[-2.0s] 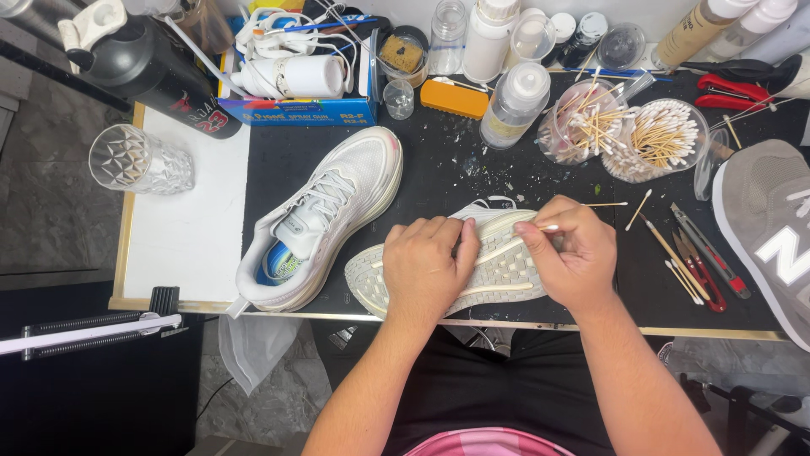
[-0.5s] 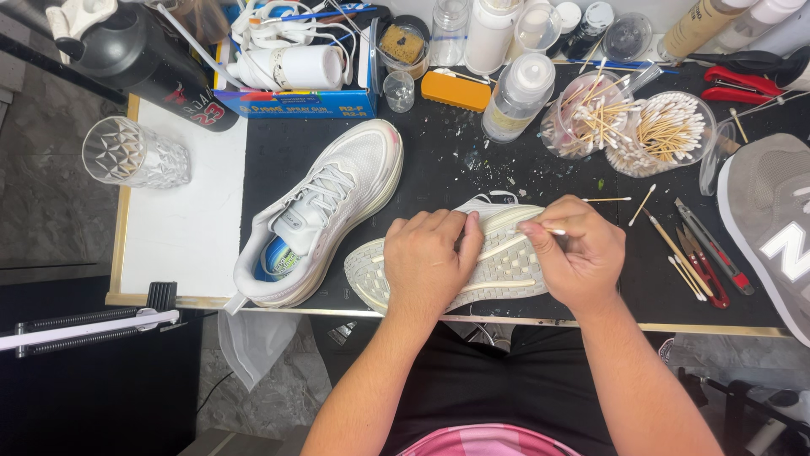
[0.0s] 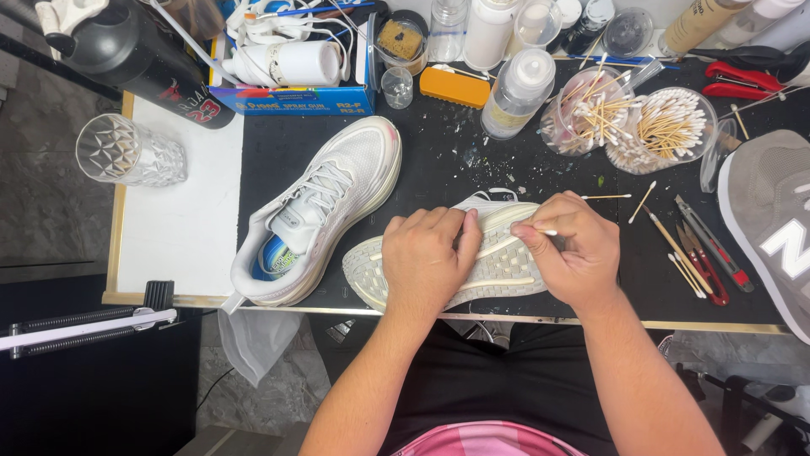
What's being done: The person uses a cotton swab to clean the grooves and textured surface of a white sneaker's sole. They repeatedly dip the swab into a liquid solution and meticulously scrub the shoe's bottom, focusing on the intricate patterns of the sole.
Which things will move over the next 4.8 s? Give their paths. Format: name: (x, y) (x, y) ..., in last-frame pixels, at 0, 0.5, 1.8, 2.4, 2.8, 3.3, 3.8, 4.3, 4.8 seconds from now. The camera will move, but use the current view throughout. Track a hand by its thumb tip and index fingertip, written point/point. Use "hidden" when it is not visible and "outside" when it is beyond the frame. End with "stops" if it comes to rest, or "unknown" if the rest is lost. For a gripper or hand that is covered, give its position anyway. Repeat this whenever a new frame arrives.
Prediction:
wooden cotton swab: (535, 231) (566, 218) (535, 225) (532, 230) (534, 229) (532, 223) (538, 224) (529, 231) (537, 230)
right hand: (516, 229)/(540, 230) (554, 212)/(583, 210) (517, 220)/(541, 219) (515, 223)/(538, 225) (516, 225)/(538, 226) (518, 219)/(539, 221) (520, 222)/(544, 221) (511, 228)/(534, 228) (518, 227)/(540, 222)

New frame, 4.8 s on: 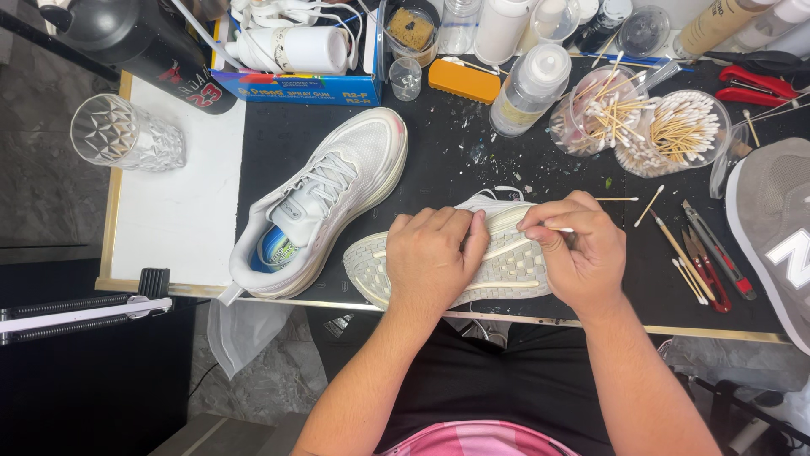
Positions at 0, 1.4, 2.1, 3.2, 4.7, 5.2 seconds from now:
wooden cotton swab: (547, 229) (535, 236) (548, 228) (582, 219) (556, 231) (546, 237)
left hand: (480, 214)/(470, 228) (482, 217)/(472, 230) (481, 217)/(470, 230) (528, 263)/(514, 222) (536, 265)/(511, 210) (535, 264)/(509, 210)
right hand: (526, 226)/(550, 222) (521, 225)/(538, 228) (528, 224)/(545, 224) (572, 216)/(594, 210) (543, 233)/(558, 230) (533, 238)/(551, 235)

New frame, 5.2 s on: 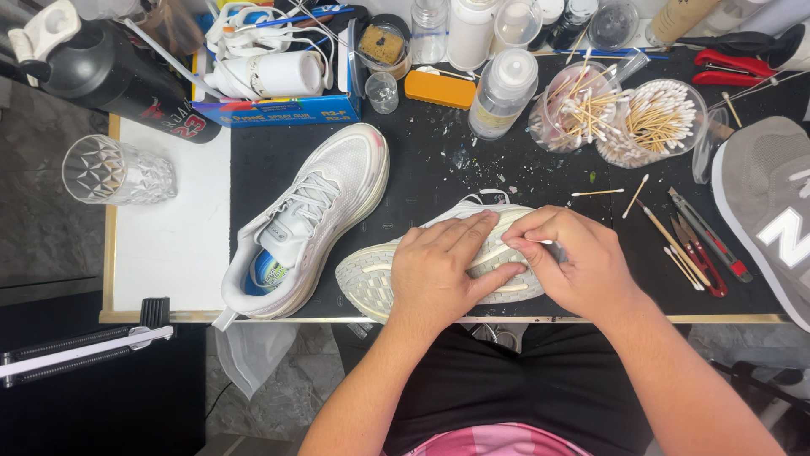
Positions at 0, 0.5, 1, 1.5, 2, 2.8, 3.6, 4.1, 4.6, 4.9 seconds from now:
wooden cotton swab: (530, 241) (571, 222) (547, 234) (565, 219) (603, 171) hidden hidden hidden hidden hidden
wooden cotton swab: (597, 193) (597, 193) (597, 193) (597, 193) (597, 193) (597, 193) (591, 186) (561, 70) (544, 131) (553, 217)
left hand: (522, 268)/(492, 216) (514, 260)/(494, 217) (488, 245)/(494, 218) (461, 252)/(465, 238) (469, 257)/(470, 238) (471, 255)/(472, 236) (469, 255)/(470, 237) (468, 255)/(465, 238) (482, 317)/(465, 246) (472, 315)/(474, 239)
right hand: (518, 242)/(535, 239) (567, 223)/(586, 213) (535, 232)/(556, 224) (556, 215)/(581, 209) (598, 173)/(610, 169) (633, 145)/(645, 132) (591, 191)/(600, 184) (547, 68)/(557, 63) (552, 133)/(550, 128) (533, 218)/(537, 214)

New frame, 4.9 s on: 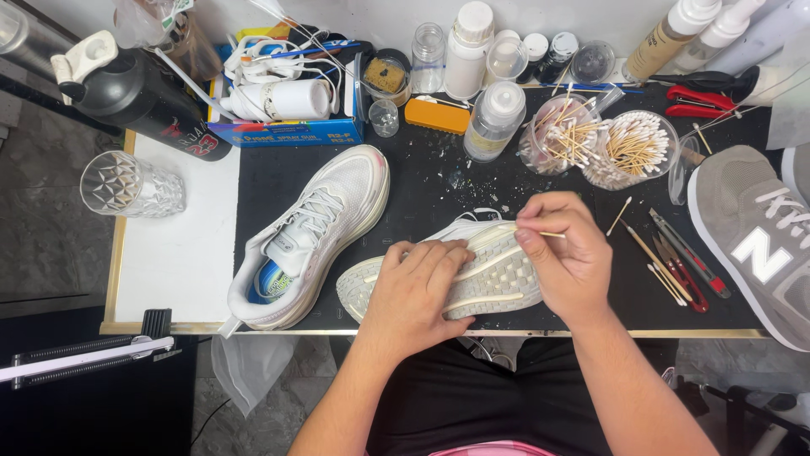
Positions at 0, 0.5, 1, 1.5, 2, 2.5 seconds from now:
left hand: (467, 327)/(468, 253) (474, 314)/(474, 237) (481, 319)/(475, 241) (482, 317)/(475, 238) stops

